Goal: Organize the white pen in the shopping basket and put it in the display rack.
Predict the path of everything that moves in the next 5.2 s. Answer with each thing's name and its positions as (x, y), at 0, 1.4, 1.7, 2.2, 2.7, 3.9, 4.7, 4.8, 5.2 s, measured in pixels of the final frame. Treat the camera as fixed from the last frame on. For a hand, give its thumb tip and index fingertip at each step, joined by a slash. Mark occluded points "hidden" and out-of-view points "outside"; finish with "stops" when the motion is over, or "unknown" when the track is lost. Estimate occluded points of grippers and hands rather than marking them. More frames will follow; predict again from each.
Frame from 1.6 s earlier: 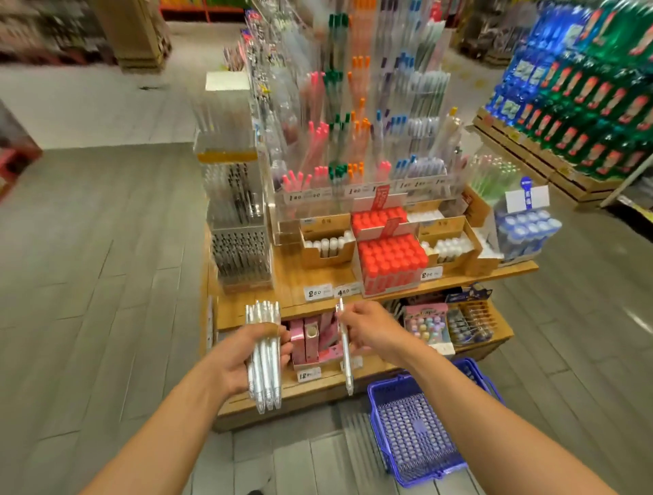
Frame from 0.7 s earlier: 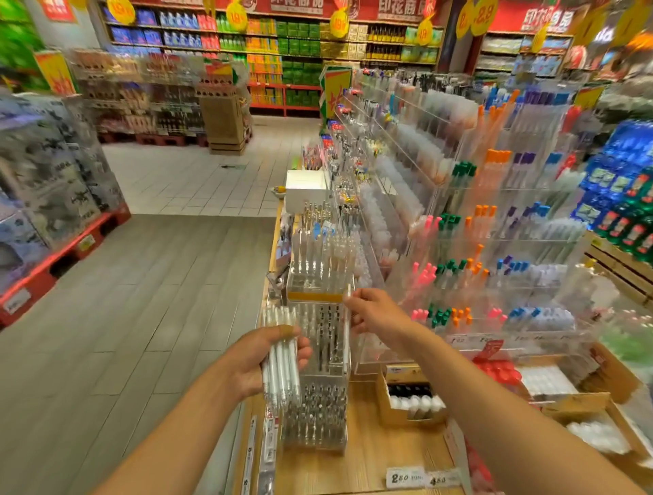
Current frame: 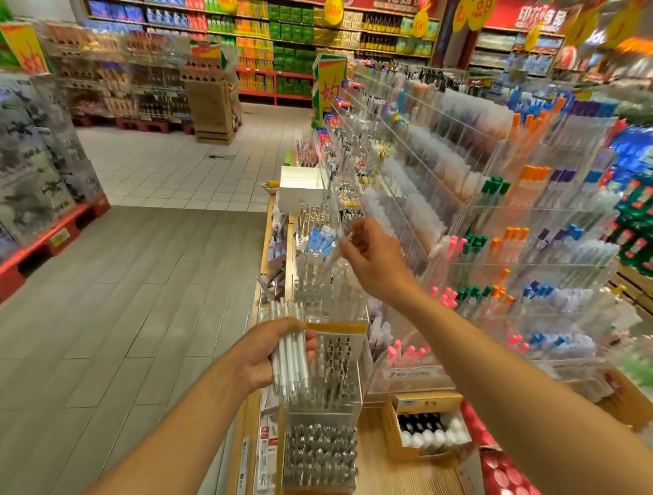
bunch of white pens: (289, 354) (281, 323) (280, 323) (268, 325) (264, 328) (275, 323) (255, 331) (255, 331) (260, 329)
white pen: hidden hidden (295, 317) (308, 285) (310, 264) hidden hidden hidden hidden
white pen: hidden hidden hidden hidden hidden (295, 313) (301, 261) (301, 262) hidden
left hand: (309, 332)/(318, 340) (305, 305)/(309, 312) (307, 306)/(313, 306) (288, 303)/(295, 307) (281, 316)/(293, 315) (293, 312)/(305, 308) (272, 315)/(280, 317) (273, 316)/(282, 317) (280, 313)/(289, 315)
right hand: (341, 239)/(346, 236) (302, 266)/(304, 262) (286, 281)/(299, 275) (315, 251)/(309, 253) (319, 236)/(318, 236) (298, 279)/(298, 284) (307, 236)/(309, 237) (305, 238)/(308, 240) (298, 259)/(300, 255)

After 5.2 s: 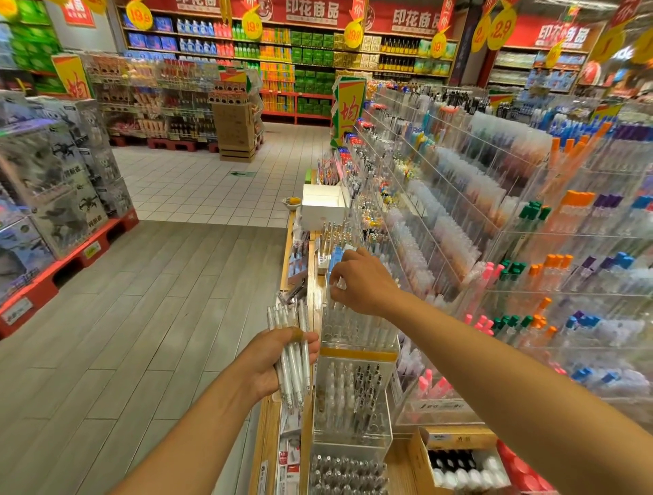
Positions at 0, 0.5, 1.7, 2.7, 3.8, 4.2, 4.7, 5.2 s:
bunch of white pens: (290, 355) (309, 352) (303, 356) (321, 347) (309, 355) (310, 351) (314, 352) (295, 354)
white pen: hidden hidden hidden (342, 328) (346, 310) hidden hidden hidden
white pen: hidden hidden hidden hidden hidden hidden (330, 343) (352, 284)
left hand: (310, 339)/(319, 341) (334, 333)/(343, 337) (323, 338)/(332, 342) (342, 319)/(352, 323) (325, 331)/(334, 340) (332, 323)/(341, 334) (335, 317)/(346, 316) (311, 337)/(323, 340)
right hand: (328, 283)/(330, 279) (333, 296)/(327, 288) (356, 281)/(357, 282) (341, 290)/(337, 292) (348, 291)/(344, 291) (332, 289)/(332, 282) (333, 300)/(329, 297) (354, 251)/(360, 252)

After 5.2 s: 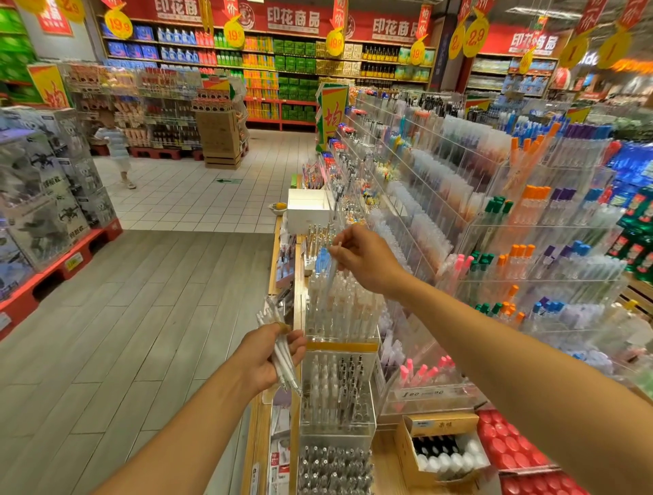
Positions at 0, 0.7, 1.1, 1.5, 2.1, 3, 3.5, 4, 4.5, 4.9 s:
bunch of white pens: (280, 347) (288, 346) (288, 344) (287, 342) (272, 352) (277, 351) (278, 352) (284, 352) (293, 349) (296, 349)
white pen: (331, 278) (322, 302) hidden hidden hidden hidden hidden hidden hidden hidden
white pen: hidden hidden hidden (304, 318) (314, 280) (313, 291) (314, 294) hidden hidden hidden
white pen: hidden hidden hidden hidden hidden hidden hidden hidden (310, 324) (328, 297)
left hand: (295, 331)/(306, 333) (304, 330)/(317, 333) (305, 326)/(317, 331) (306, 314)/(321, 320) (283, 328)/(289, 330) (287, 329)/(296, 327) (289, 330)/(297, 328) (294, 330)/(307, 330) (311, 314)/(324, 313) (312, 315)/(326, 313)
right hand: (332, 246)/(337, 247) (317, 283)/(323, 279) (311, 287)/(319, 284) (307, 283)/(302, 274) (319, 248)/(317, 249) (312, 262)/(318, 265) (315, 263)/(317, 267) (306, 287)/(309, 281) (316, 286)/(309, 282) (337, 259)/(338, 259)

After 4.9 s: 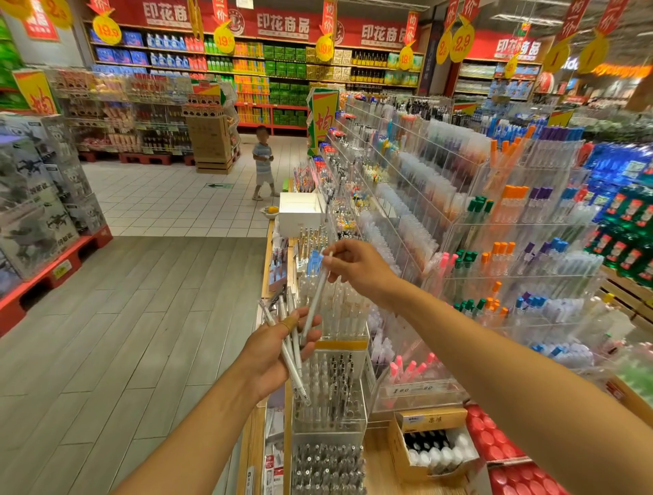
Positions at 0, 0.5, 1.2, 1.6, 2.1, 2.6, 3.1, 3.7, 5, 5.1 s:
bunch of white pens: (286, 347) (280, 351) (277, 353) (283, 352) (288, 353) (277, 362) (276, 361) (285, 354) (276, 347) (275, 340)
white pen: (316, 296) (333, 292) hidden hidden hidden hidden hidden hidden hidden hidden
white pen: hidden hidden hidden hidden (307, 330) (325, 290) hidden hidden hidden hidden
white pen: hidden hidden hidden hidden hidden hidden hidden (295, 335) (310, 295) (310, 295)
left hand: (301, 314)/(315, 312) (290, 326)/(301, 323) (289, 329)/(297, 331) (302, 321)/(311, 326) (309, 317)/(324, 320) (289, 336)/(295, 335) (289, 333)/(296, 331) (307, 324)/(317, 321) (270, 312)/(281, 316) (269, 308)/(281, 310)
right hand: (325, 258)/(326, 258) (333, 271)/(337, 274) (323, 294)/(327, 289) (317, 285)/(313, 275) (312, 295)/(313, 295) (329, 261)/(329, 266) (317, 291)/(319, 289) (295, 304)/(292, 296) (315, 271)/(313, 269) (315, 271)/(313, 270)

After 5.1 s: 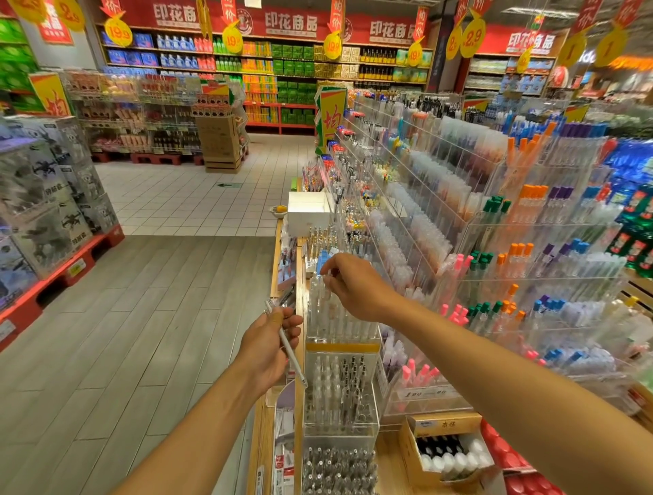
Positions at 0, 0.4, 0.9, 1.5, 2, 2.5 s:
bunch of white pens: (287, 343) (290, 318) (300, 300) hidden hidden hidden
left hand: (280, 310)/(293, 313) (282, 293)/(292, 288) (302, 295)/(309, 285) (310, 317)/(308, 303) (305, 326)/(308, 317) (306, 332)/(309, 326)
right hand: (327, 274)/(325, 271) (319, 294)/(316, 290) (351, 290)/(355, 275) (379, 329)/(377, 318) stops

